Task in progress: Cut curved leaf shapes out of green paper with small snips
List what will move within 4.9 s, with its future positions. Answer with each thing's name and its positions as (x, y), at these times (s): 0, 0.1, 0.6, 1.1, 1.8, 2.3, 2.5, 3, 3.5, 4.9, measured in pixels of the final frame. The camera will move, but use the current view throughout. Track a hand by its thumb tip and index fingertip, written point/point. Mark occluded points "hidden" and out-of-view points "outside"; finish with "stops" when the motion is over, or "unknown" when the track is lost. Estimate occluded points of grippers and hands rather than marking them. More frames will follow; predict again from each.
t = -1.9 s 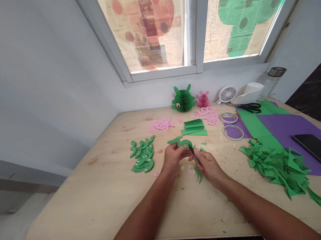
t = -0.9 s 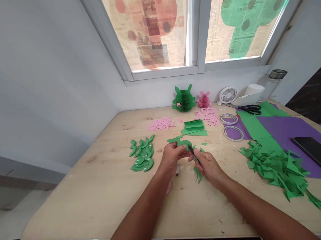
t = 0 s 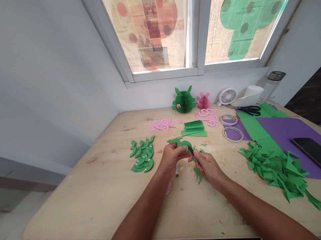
small dark thread snips: (195, 156) (195, 156) (195, 157) (200, 144) (202, 147) (196, 157) stops
curvy green paper cutout: (185, 143) (185, 143) (185, 144) (187, 146) (191, 149) (186, 143) stops
right hand: (194, 150)/(191, 163) (194, 150)/(191, 163) (194, 150)/(191, 163) (199, 146)/(196, 154) (196, 150)/(198, 155) (195, 150)/(191, 163) (194, 150)/(191, 163) (195, 150)/(191, 163) (195, 149)/(192, 162) (195, 148)/(191, 160)

